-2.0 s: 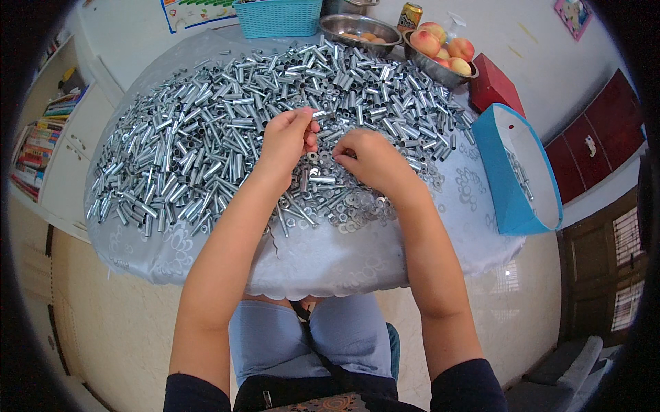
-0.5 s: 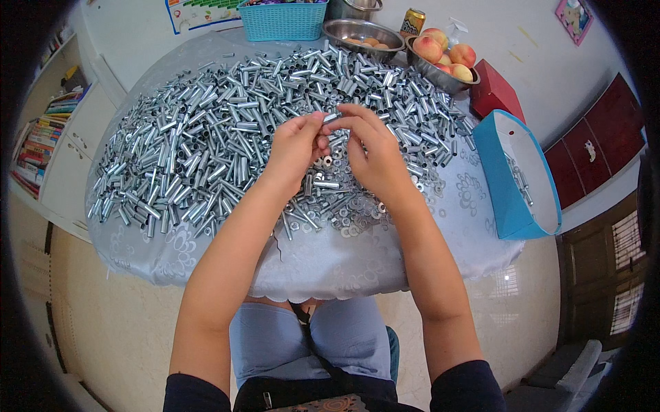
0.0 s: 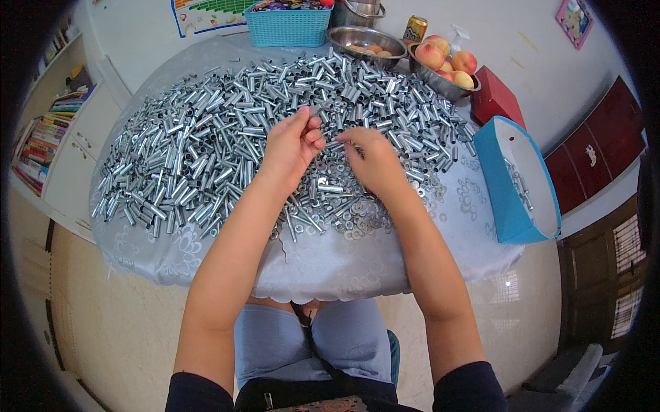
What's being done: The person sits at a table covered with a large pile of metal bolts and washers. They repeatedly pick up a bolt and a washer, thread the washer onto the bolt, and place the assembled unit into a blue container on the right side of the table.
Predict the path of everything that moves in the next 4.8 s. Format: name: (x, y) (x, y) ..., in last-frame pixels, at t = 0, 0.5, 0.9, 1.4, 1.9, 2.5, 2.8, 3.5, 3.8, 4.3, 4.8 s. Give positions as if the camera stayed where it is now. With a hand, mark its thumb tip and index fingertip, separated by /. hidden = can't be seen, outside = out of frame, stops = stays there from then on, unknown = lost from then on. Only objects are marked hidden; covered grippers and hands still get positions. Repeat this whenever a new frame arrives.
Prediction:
steel bolt with sleeve: (317, 109) (318, 114) (319, 115) (318, 116) (319, 117) (320, 120) (320, 120) (321, 121) (322, 122) (331, 128) (334, 125)
left hand: (305, 107)/(313, 116) (309, 111)/(317, 118) (311, 112)/(318, 120) (309, 113)/(316, 121) (309, 114)/(316, 121) (309, 116)/(316, 124) (309, 115)/(315, 124) (311, 118)/(318, 124) (312, 119)/(318, 126) (320, 124)/(327, 132) (324, 123)/(329, 130)
right hand: (352, 143)/(343, 136) (340, 154)/(337, 150) (345, 159)/(339, 154) (343, 162)/(336, 154) (337, 163)/(335, 157) (336, 156)/(342, 155) (340, 148)/(344, 144) (356, 153)/(358, 146) (350, 154)/(357, 146) (352, 129)/(352, 117) (350, 126)/(346, 119)

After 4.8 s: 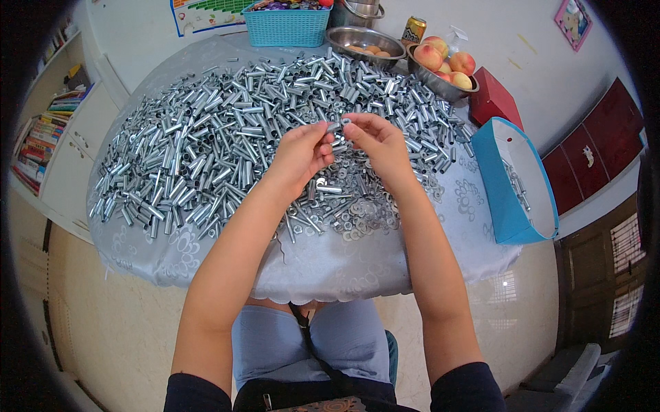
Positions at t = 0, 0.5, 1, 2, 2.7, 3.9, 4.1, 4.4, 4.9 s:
steel bolt with sleeve: (333, 126) (331, 124) (332, 126) (339, 134) stops
small steel nut: (345, 122) (351, 120) (347, 126) (350, 133) (355, 135) (358, 139) stops
left hand: (323, 123)/(329, 131) (320, 120)/(328, 127) (321, 121)/(328, 129) (332, 125)/(338, 136) stops
right hand: (349, 127)/(346, 119) (358, 121)/(354, 116) (350, 136)/(355, 123) (352, 135)/(353, 134) (355, 131)/(361, 157) (357, 128)/(355, 150) (353, 134)/(355, 156) (352, 134)/(354, 149) (348, 139)/(352, 155)

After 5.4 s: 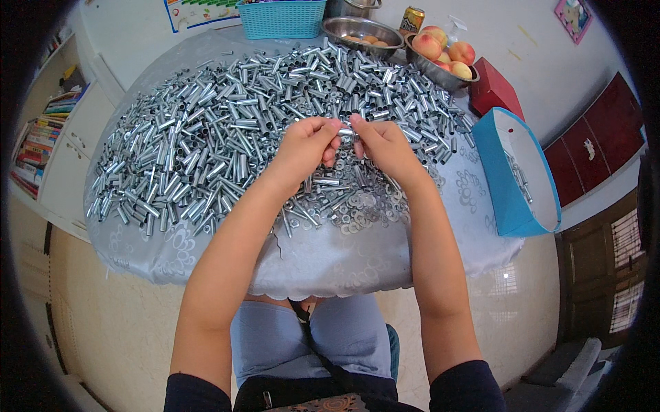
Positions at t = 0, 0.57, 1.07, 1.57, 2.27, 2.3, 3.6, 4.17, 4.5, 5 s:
steel bolt with sleeve: (344, 132) (341, 128) (344, 127) (505, 149) hidden hidden hidden hidden hidden hidden
left hand: (339, 121)/(344, 134) (335, 119)/(344, 127) (337, 120)/(346, 130) (335, 133)/(329, 129) (336, 154)/(336, 142) (336, 153)/(336, 141) (313, 144)/(316, 132) (313, 150)/(314, 139) (315, 144)/(316, 137) (318, 137)/(318, 125)
right hand: (351, 129)/(356, 147) (352, 124)/(354, 142) (357, 120)/(355, 142) (516, 153)/(503, 141) (405, 104)/(401, 102) (392, 110)/(388, 107) (366, 125)/(366, 119) stops

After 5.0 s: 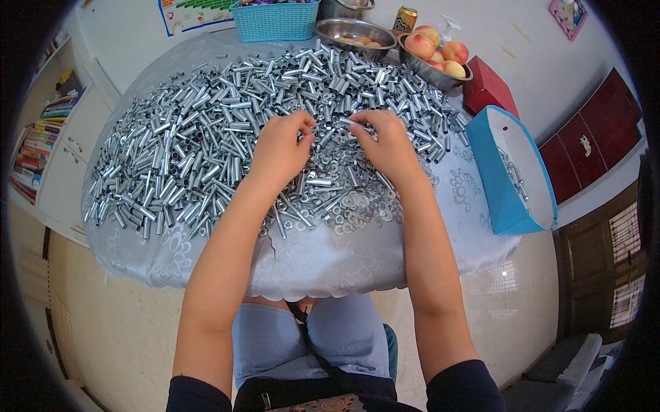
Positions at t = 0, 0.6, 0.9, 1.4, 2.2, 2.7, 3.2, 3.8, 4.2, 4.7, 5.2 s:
left hand: (310, 139)/(310, 127) (284, 117)/(293, 109) (288, 113)/(302, 103) (283, 123)/(297, 112) (319, 160)/(314, 153) (337, 174)/(324, 169) (310, 121)/(301, 135) (305, 122)/(315, 119) (335, 179)/(329, 175) (345, 205)/(337, 195) (331, 211)/(326, 201)

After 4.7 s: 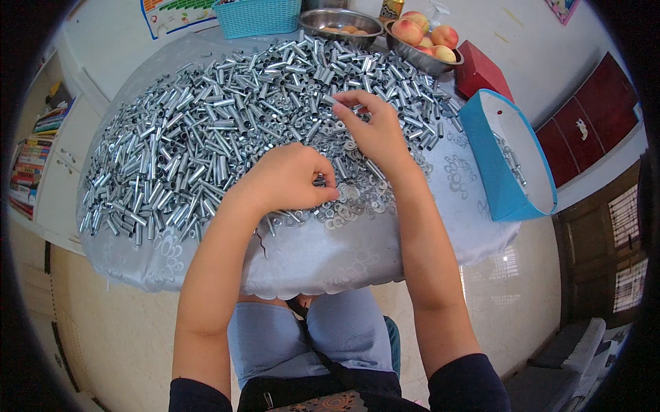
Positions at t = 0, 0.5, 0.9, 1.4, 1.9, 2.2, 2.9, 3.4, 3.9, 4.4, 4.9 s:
steel sleeve tube: (331, 101) (330, 102) (327, 103) (327, 104) (317, 117) (311, 136) (317, 108) (310, 123) (320, 124) (330, 125) (327, 130)
small steel nut: hidden hidden hidden hidden hidden hidden (298, 141) (294, 135) (289, 130) (298, 135) hidden
flat steel washer: hidden hidden hidden (302, 110) (303, 115) (299, 120) (292, 129) (284, 124) (284, 121) (294, 127) (301, 132)
left hand: (334, 199)/(326, 189) (320, 205)/(315, 195) (324, 202)/(313, 192) (302, 112)/(293, 129) (302, 114)/(289, 142) (296, 101)/(298, 133) (276, 106)/(307, 109) (265, 100)/(298, 102) (266, 96)/(299, 100) (273, 99)/(309, 106) (283, 102)/(324, 109)

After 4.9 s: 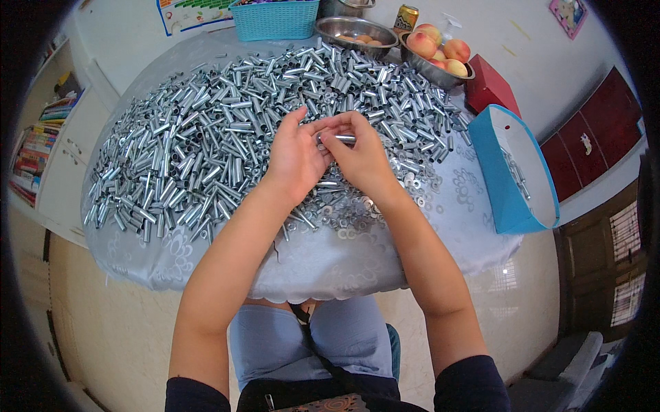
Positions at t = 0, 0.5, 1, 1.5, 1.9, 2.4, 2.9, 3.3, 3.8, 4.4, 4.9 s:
steel sleeve tube: (343, 139) (342, 140) (345, 138) (348, 137) (333, 143) (332, 146) (332, 145) (340, 124) (341, 124) (338, 131) (331, 135)
flat steel washer: (319, 139) (323, 140) (326, 141) hidden hidden hidden hidden (338, 120) (340, 121) (331, 119) (328, 117)
left hand: (303, 109)/(342, 118) (307, 106)/(344, 120) (301, 104)/(345, 126) (290, 104)/(334, 121) (291, 102)/(333, 119) (291, 98)/(330, 118) (282, 94)/(328, 117) (320, 108)/(324, 103) (332, 122)/(333, 114) (323, 117)/(324, 113) (324, 112)/(330, 114)
right hand: (328, 136)/(331, 126) (322, 140)/(323, 133) (333, 133)/(328, 136) (334, 143)/(334, 133) (326, 154)/(322, 142) (328, 157)/(322, 141) (325, 155)/(318, 141) (342, 119)/(331, 117) (350, 113)/(336, 113) (353, 113)/(330, 117) (339, 122)/(332, 109)

